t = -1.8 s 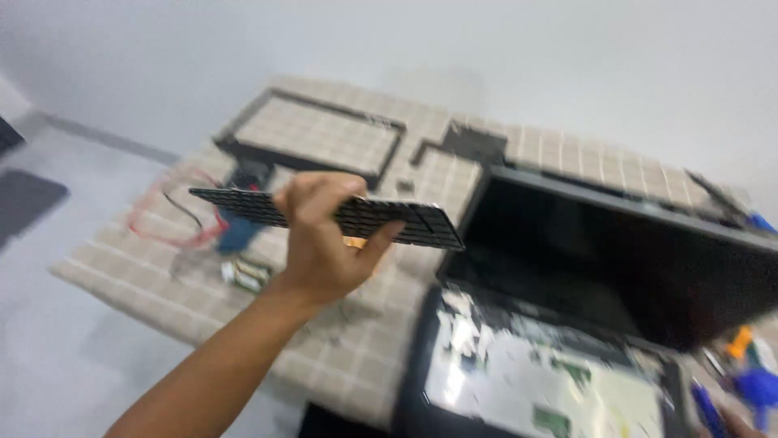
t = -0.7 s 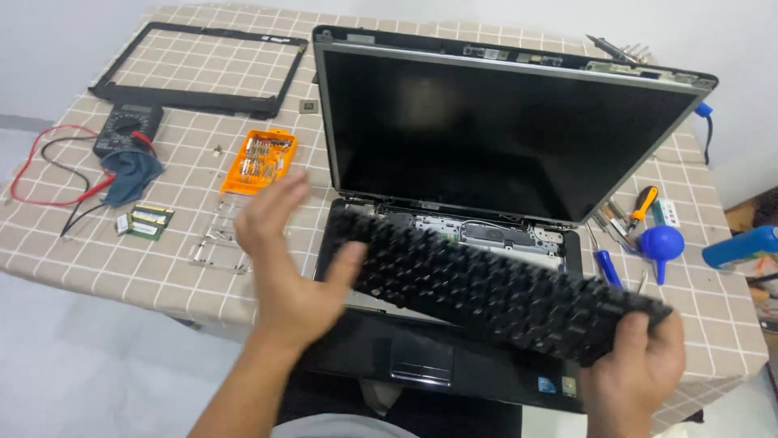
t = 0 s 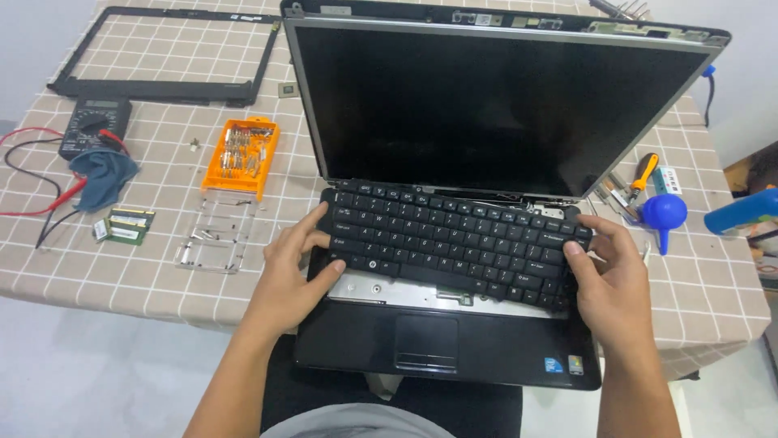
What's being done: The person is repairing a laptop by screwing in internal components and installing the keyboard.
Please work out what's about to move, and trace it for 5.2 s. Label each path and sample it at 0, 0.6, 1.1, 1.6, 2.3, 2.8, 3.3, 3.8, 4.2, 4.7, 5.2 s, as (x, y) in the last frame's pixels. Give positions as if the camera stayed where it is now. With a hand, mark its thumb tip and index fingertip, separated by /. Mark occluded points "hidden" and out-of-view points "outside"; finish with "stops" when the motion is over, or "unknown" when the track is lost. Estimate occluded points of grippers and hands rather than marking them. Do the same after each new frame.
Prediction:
black laptop keyboard: (452, 246) (449, 266) (453, 266) (444, 265) (446, 265) (444, 266) (444, 266) (455, 268) (450, 270) (435, 264) (438, 262)
left hand: (338, 263)/(324, 206) (337, 272)/(332, 237) (341, 275)/(329, 215) (344, 274)/(328, 219) (350, 275)/(345, 220) (356, 265)/(347, 220) (360, 269)/(352, 224) (387, 250)/(369, 212) (402, 271)/(374, 220) (403, 271)/(406, 232) (430, 284)/(421, 229)
right hand: (570, 245)/(576, 218) (563, 254)/(568, 226) (564, 259)/(578, 229) (581, 250)/(571, 229) (557, 253)/(558, 227) (547, 259)/(548, 231) (549, 257)/(550, 231) (551, 256)/(548, 230) (553, 257)/(544, 232) (470, 271)/(470, 225) (451, 263)/(457, 224)

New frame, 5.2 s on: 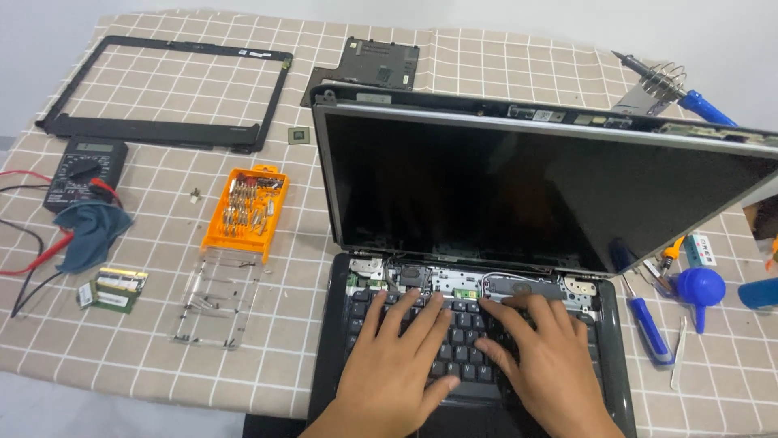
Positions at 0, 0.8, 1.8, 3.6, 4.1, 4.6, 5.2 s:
blue-handled screwdriver: (642, 316) (642, 316) (642, 316) hidden hidden (461, 398) (468, 405)
tiny screw: hidden hidden hidden hidden hidden (337, 386) (364, 388)
left hand: (460, 381)/(449, 313) (479, 368)/(457, 295) (476, 364)/(458, 297) (218, 322)/(222, 305) (232, 325)/(239, 316) (330, 382)/(338, 382) (357, 384)/(362, 384)
right hand: (479, 346)/(484, 300) (474, 340)/(480, 296) (502, 354)/(509, 307) unknown

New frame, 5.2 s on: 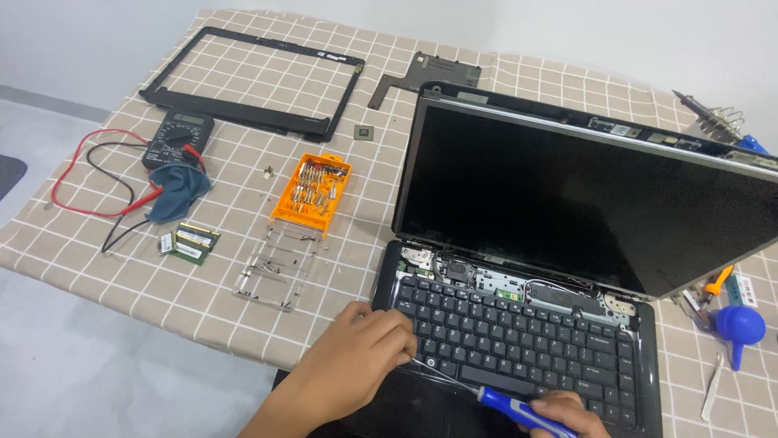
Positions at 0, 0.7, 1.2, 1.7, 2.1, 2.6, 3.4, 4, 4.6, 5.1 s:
blue-handled screwdriver: (496, 400) (549, 374) (543, 314) (537, 309) (529, 296) (514, 281) (516, 263) (520, 270) (507, 259) (519, 261)
left hand: (405, 353)/(408, 354) (436, 339)/(437, 290) (491, 378)/(477, 311) (491, 372)/(476, 311) stops
right hand: (528, 431)/(535, 401) (587, 399)/(604, 376) (573, 329)/(586, 311) (545, 321)/(560, 301) (523, 307)/(546, 272) (506, 282)/(543, 265) (520, 267)/(540, 251) (517, 264)/(550, 257) (505, 257)/(520, 249) (505, 257)/(546, 251)

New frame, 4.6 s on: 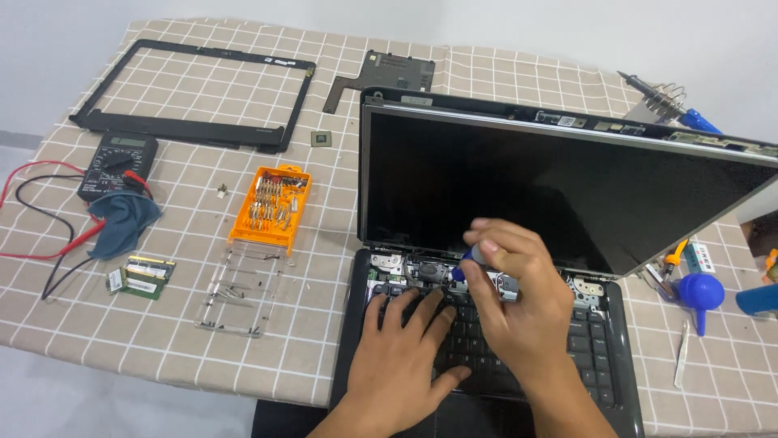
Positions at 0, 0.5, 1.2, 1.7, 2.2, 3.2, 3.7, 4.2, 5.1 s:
blue-handled screwdriver: (467, 265) (479, 265) (472, 263) (497, 281) (489, 339) (306, 331) (292, 337) (322, 351) (485, 367)
tiny screw: hidden hidden hidden hidden hidden hidden (233, 327) (242, 334) (390, 333)
left hand: (470, 370)/(448, 310) (472, 370)/(451, 310) (471, 369)/(450, 310) (464, 372)/(449, 319) (336, 397)/(342, 371) (214, 346)/(215, 332) (209, 347)/(205, 326) (257, 346)/(247, 323) (389, 336)/(396, 328)
right hand: (467, 260)/(480, 252) (468, 259)/(506, 251) (469, 268)/(487, 243) (504, 293)/(535, 264) (530, 357)/(569, 356) (334, 348)/(342, 331) (312, 351)/(318, 348) (351, 369)/(363, 366) (518, 397)/(571, 392)

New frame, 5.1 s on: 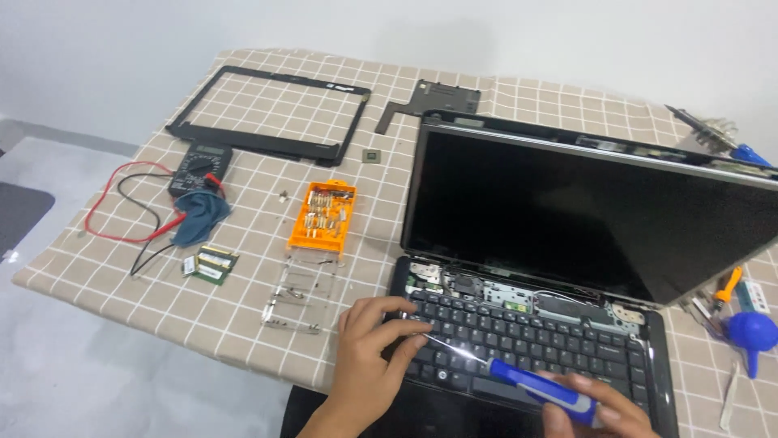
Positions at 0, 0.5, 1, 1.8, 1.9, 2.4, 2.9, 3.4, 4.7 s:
blue-handled screwdriver: (513, 376) (575, 389) (600, 418) (617, 432) (621, 437) (615, 429) (594, 409) (581, 394) (696, 355)
tiny screw: (424, 333) (473, 344) (502, 366) (535, 376) (543, 385) (534, 382) (505, 365) (494, 353) hidden
left hand: (423, 335)/(430, 329) (480, 345)/(487, 343) (505, 368)/(511, 362) (557, 386)/(558, 381) (559, 389)/(560, 381) (547, 387)/(550, 380) (521, 367)/(527, 362) (526, 397)/(518, 323) (598, 418)/(602, 350)
right hand: (545, 409)/(599, 405) (628, 413)/(667, 416) outside outside outside outside (639, 432)/(661, 429) (626, 415)/(642, 408) (734, 372)/outside

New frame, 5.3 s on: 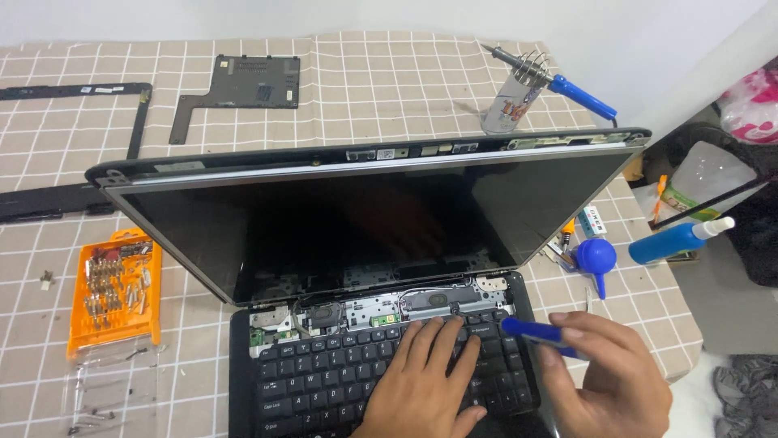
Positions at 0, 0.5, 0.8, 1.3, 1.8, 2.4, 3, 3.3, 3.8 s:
blue-handled screwdriver: (523, 330) (499, 322) (490, 318) (489, 312) (502, 310) (511, 308) stops
right hand: (541, 343)/(565, 332) (511, 351)/(524, 313) (508, 342)/(505, 307) (497, 333)/(507, 295) (517, 319)/(537, 297) (509, 309)/(551, 302) (509, 307)/(548, 301) (506, 308)/(551, 307) (518, 307)/(541, 299)

